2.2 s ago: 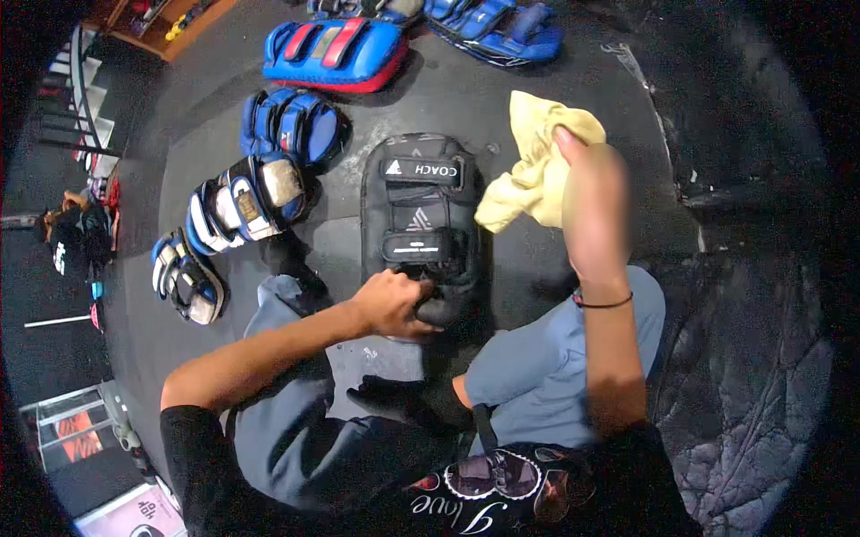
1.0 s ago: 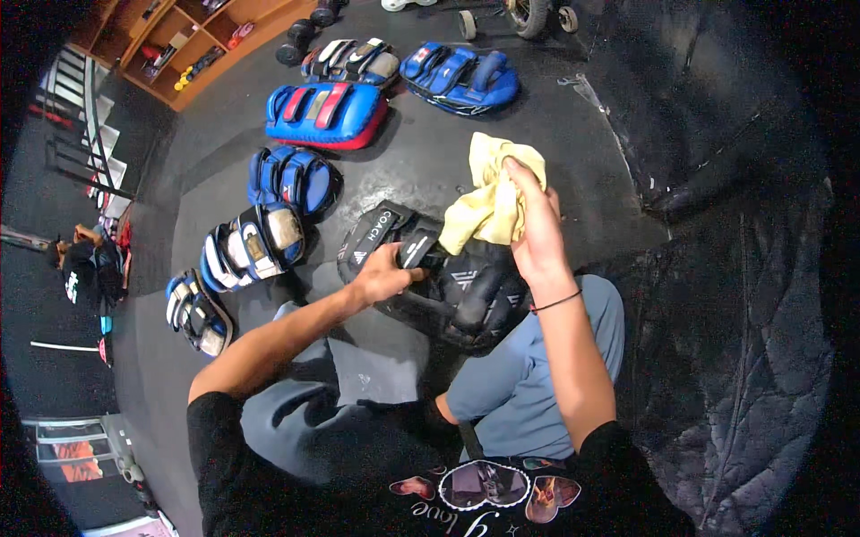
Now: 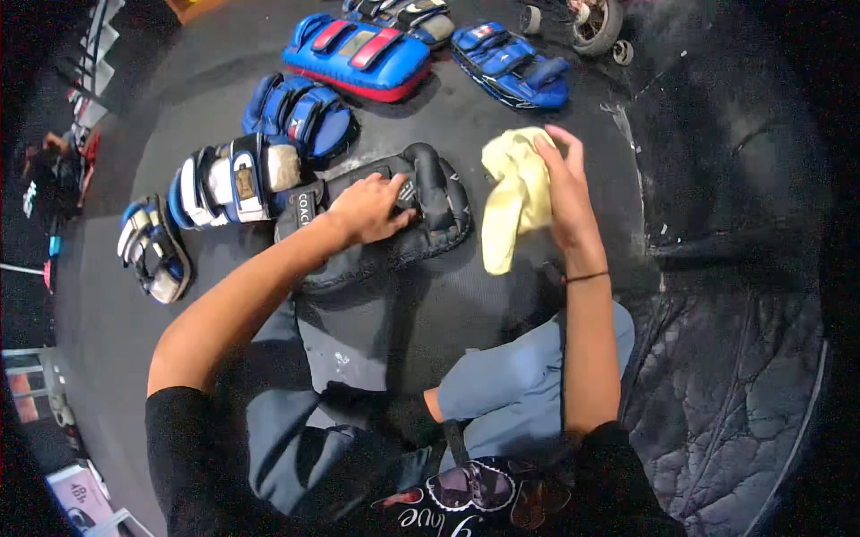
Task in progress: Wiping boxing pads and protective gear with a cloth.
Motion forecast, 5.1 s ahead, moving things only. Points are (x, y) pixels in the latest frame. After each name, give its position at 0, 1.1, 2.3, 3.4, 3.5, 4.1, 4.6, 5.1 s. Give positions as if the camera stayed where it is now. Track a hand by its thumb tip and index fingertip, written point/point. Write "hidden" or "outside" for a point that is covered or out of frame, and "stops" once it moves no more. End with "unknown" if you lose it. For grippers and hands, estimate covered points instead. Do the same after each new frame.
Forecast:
black COACH kick pad: (376, 222) (378, 222) (382, 227) (425, 239) stops
yellow cloth: (516, 188) (474, 151) (487, 234) (494, 166) (477, 220) (469, 240) (473, 256) (474, 241)
left hand: (413, 216)/(398, 178) (412, 241)/(423, 165) (419, 213)/(402, 158) (403, 246)/(368, 231) (403, 245)/(366, 235) (399, 246)/(364, 233) (401, 247)/(369, 238) (404, 246)/(376, 234)
right hand: (540, 136)/(537, 132) (468, 159)/(467, 143) (484, 241)/(495, 227) (492, 177)/(498, 169) (473, 230)/(480, 218) (472, 239)/(469, 227) (473, 263)/(474, 252) (476, 251)/(479, 241)

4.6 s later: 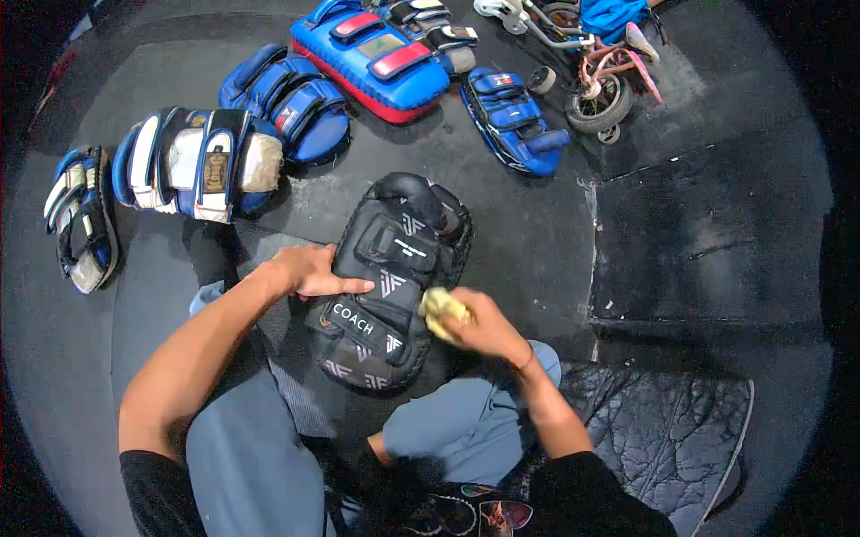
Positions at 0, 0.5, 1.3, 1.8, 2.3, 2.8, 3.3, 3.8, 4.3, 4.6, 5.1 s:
yellow cloth: (442, 310) (446, 295) (459, 316) (454, 362) (424, 402) (446, 383) (474, 262) (506, 259) (431, 373) (465, 282) (462, 332)
left hand: (370, 288)/(325, 264) (375, 288)/(334, 262) (378, 280)/(337, 272) (381, 270)/(334, 254) (382, 268)/(332, 256) (381, 268)/(338, 249) (387, 264)/(332, 263) (377, 269)/(327, 270) (380, 263)/(321, 270) (389, 263)/(336, 269) (379, 266)/(325, 273)
right hand: (443, 318)/(442, 305) (447, 306)/(449, 296) (459, 315)/(456, 308) (452, 364)/(451, 355) (422, 406)/(422, 392) (447, 385)/(447, 369) (466, 269)/(468, 261) (499, 255)/(502, 251) (436, 387)/(430, 365) (460, 291)/(464, 278) (460, 330)/(458, 314)

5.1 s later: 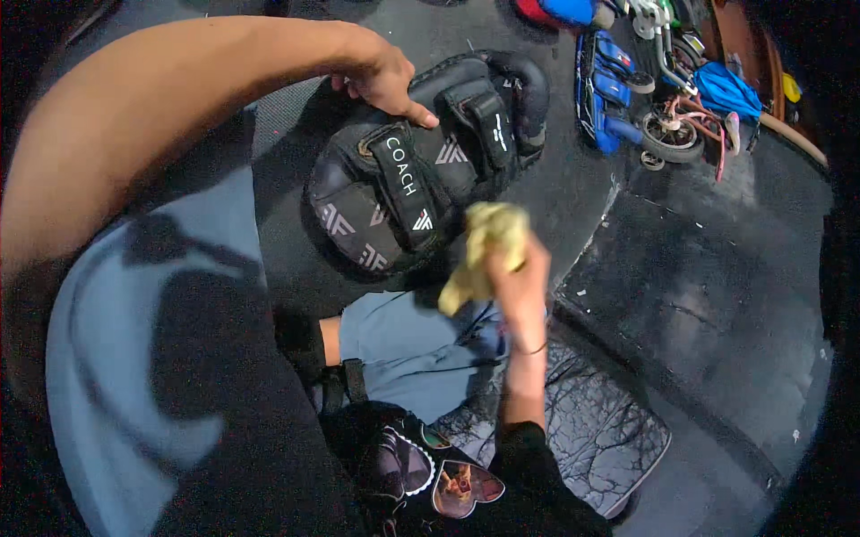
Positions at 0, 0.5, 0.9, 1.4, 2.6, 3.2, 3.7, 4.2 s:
black COACH kick pad: (430, 158) (425, 158) (438, 161) (431, 165) (420, 132) (473, 161) (448, 157) (471, 165)
yellow cloth: (489, 246) (499, 194) (527, 171) (543, 187) (517, 188) (540, 196) (506, 211) (523, 213)
left hand: (437, 127)/(357, 103) (436, 127)/(360, 96) (447, 130)/(375, 100) (436, 128)/(375, 105) (507, 66)/(446, 68) (517, 183)/(509, 145) (517, 188)/(498, 161) (485, 186)/(517, 136)
right hand: (491, 244)/(491, 225) (493, 208)/(505, 183) (518, 177)/(527, 161) (552, 175)/(547, 173) (528, 183)/(521, 173) (550, 193)/(547, 182) (500, 229)/(508, 213) (520, 225)/(528, 203)

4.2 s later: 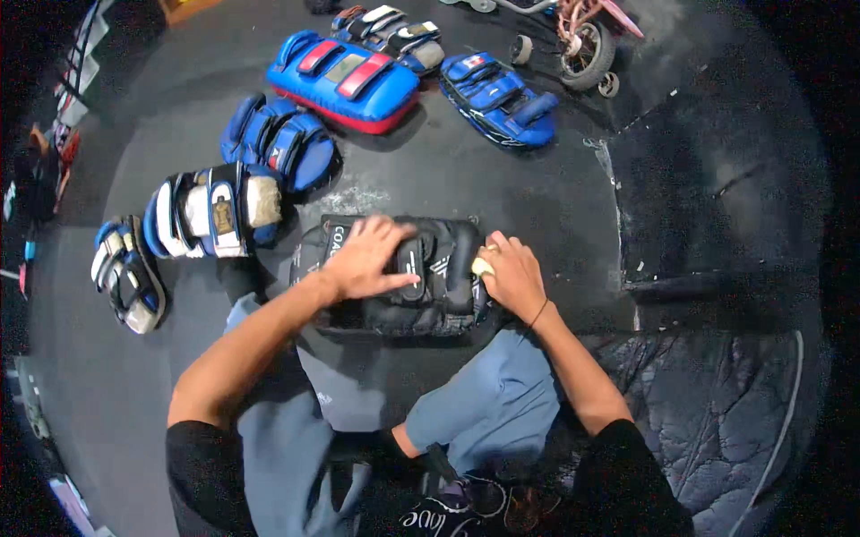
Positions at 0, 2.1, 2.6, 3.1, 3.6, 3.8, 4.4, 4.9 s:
black COACH kick pad: (392, 275) (367, 293) (389, 285) (374, 290) (373, 288) (371, 286) (375, 279) (391, 276)
yellow cloth: (482, 264) (450, 298) (492, 204) (448, 285) (440, 276) (450, 332) (460, 197) (461, 286)
left hand: (414, 280)/(410, 227) (362, 272)/(350, 201) (372, 238)/(359, 194) (362, 236)/(346, 189) (365, 250)/(343, 206) (363, 257)/(346, 205) (386, 285)/(352, 296) (382, 275)/(341, 280)
right hand: (488, 276)/(480, 254) (463, 309)/(467, 297) (462, 248)/(458, 238) (456, 292)/(441, 278) (438, 283)/(445, 282) (446, 332)/(448, 317) (461, 207)/(456, 193) (461, 295)/(460, 281)

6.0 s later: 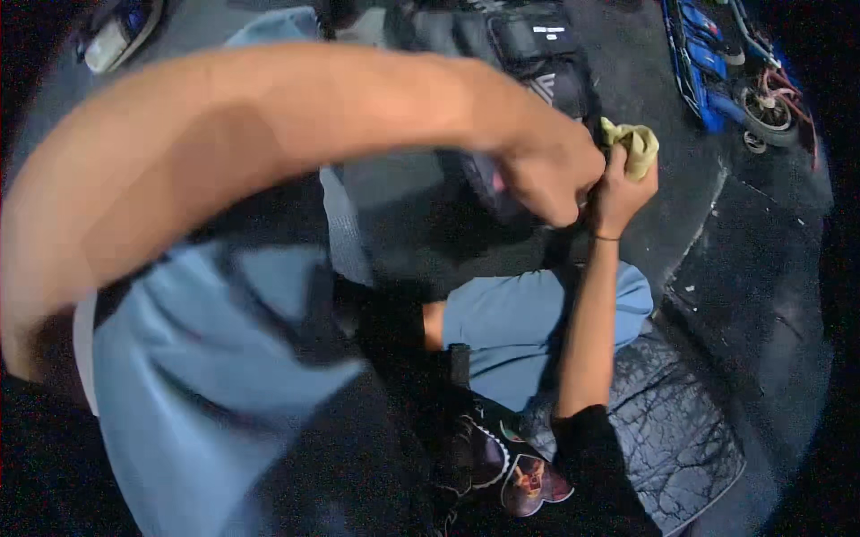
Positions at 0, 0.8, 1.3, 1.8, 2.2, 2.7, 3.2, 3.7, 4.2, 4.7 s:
black COACH kick pad: (517, 94) (525, 126) (517, 106) (505, 85) (503, 87) (516, 86) stops
yellow cloth: (632, 145) (620, 184) (585, 214) (525, 251) (597, 206) (613, 176) (614, 183) (570, 229) (577, 219) (600, 198)
left hand: (560, 207)/(537, 189) (571, 155)/(593, 78) (558, 171)/(576, 94) (564, 166)/(582, 91) (563, 164)/(573, 99) (567, 165)/(582, 99) (572, 158)/(578, 97) (568, 135)/(580, 92) (572, 123)/(576, 90) (570, 122)/(578, 89)
right hand: (620, 142)/(630, 131) (614, 171)/(647, 168) (588, 214)/(604, 188) (542, 234)/(555, 209) (596, 194)/(602, 181) (624, 154)/(632, 156) (613, 176)/(619, 165) (582, 207)/(588, 200) (579, 206)/(587, 195) (590, 191)/(601, 181)

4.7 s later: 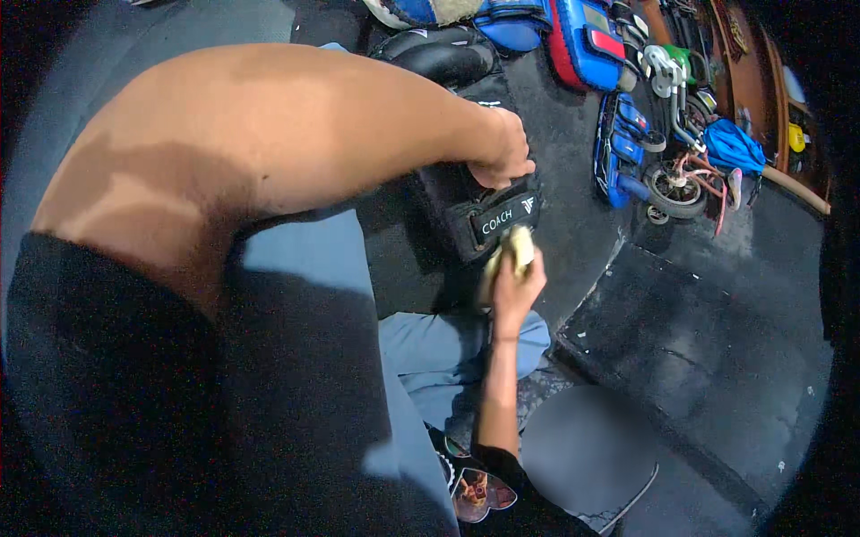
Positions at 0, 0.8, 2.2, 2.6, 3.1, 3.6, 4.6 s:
yellow cloth: (515, 252) (498, 261) (504, 264) (534, 237) (517, 248) (505, 256) (535, 233)
right hand: (508, 246)/(517, 239) (496, 260)/(509, 247) (494, 260)/(504, 249) (531, 226)/(539, 222) (508, 244)/(522, 234) (498, 252)/(508, 242) (536, 224)/(546, 218)

